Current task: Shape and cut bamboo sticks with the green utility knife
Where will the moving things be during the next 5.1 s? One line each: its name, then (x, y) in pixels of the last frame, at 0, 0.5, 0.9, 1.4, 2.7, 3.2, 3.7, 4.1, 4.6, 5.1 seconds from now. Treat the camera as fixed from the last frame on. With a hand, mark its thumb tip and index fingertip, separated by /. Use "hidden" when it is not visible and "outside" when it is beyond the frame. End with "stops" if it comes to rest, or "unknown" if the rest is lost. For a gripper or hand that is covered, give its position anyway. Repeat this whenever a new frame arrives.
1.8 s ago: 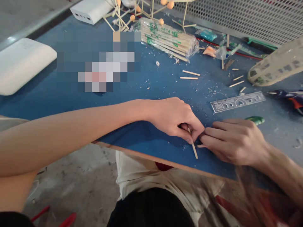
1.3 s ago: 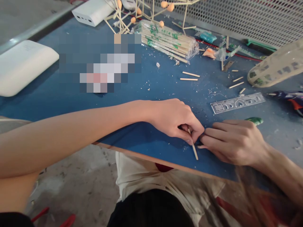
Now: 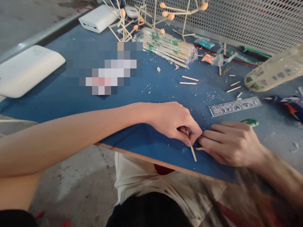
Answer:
green utility knife: (248, 123) (247, 125) (249, 124) (249, 126) (250, 125) (249, 123) (251, 125) (253, 127) (249, 124) (249, 124)

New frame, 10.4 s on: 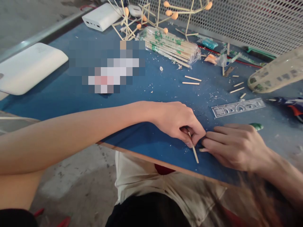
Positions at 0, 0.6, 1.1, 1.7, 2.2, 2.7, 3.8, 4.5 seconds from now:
right hand: (204, 146)/(208, 148) (204, 145)/(208, 147) (206, 145)/(205, 148) (205, 146)/(208, 148) (207, 145)/(202, 147) (206, 145)/(208, 147) stops

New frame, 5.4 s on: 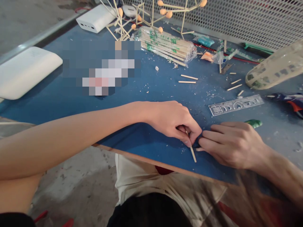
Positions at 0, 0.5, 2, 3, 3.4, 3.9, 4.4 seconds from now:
short bamboo stick: (191, 148) (192, 148) (192, 148) (192, 148) (192, 148) (194, 136) (198, 69)
green utility knife: (252, 124) (252, 123) (249, 123) (250, 122) (247, 124) (274, 70) (229, 78)
left hand: (191, 145)/(190, 148) (191, 145)/(191, 147) (192, 145)/(190, 147) (191, 145)/(190, 147) (191, 144)/(189, 145) (194, 135)/(195, 135) (206, 72)/(202, 74)
right hand: (200, 146)/(206, 146) (200, 145)/(203, 146) (199, 145)/(204, 145) (200, 145)/(206, 146) (198, 143)/(203, 143) (259, 67)/(250, 71) (216, 79)/(220, 71)

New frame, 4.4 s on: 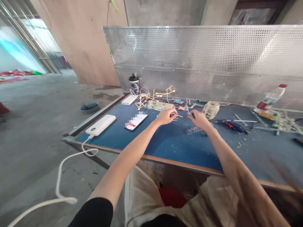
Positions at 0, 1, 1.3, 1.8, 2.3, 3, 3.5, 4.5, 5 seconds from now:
short bamboo stick: (176, 114) (181, 117) (183, 119) (183, 121) (183, 122) (183, 119) (184, 119) (175, 146) (175, 146)
green utility knife: (193, 115) (191, 120) (194, 124) (200, 132) (203, 133) (200, 131) (203, 133) (197, 126) (192, 145)
left hand: (179, 115)/(179, 116) (181, 118)/(180, 121) (182, 120)/(180, 124) (183, 123)/(180, 128) (183, 124)/(182, 129) (181, 120)/(181, 121) (182, 120)/(182, 121) (176, 147)/(175, 147) (174, 146)/(175, 147)
right hand: (187, 117)/(189, 113) (183, 121)/(183, 119) (184, 122)/(184, 122) (187, 123)/(184, 127) (188, 124)/(185, 127) (183, 121)/(184, 121) (186, 122)/(187, 124) (196, 131)/(193, 131) (189, 147)/(187, 144)

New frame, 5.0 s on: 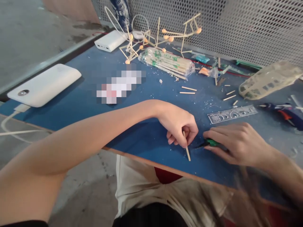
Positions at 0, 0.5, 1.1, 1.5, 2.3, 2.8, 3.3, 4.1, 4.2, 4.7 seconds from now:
short bamboo stick: (187, 147) (187, 147) (186, 149) (187, 150) (187, 148) (187, 148) (188, 149) (192, 153) (189, 152) (188, 152)
green utility knife: (213, 143) (212, 145) (211, 147) (212, 149) (210, 147) (211, 147) (213, 146) (207, 146) (206, 149) (201, 151)
left hand: (184, 147)/(186, 149) (191, 136)/(198, 133) (184, 146)/(186, 150) (184, 144)/(187, 149) (191, 145)/(187, 144) (191, 146)/(186, 143) (192, 145)/(186, 143) (194, 150)/(189, 147) (192, 149)/(189, 148) (190, 150)/(188, 149)

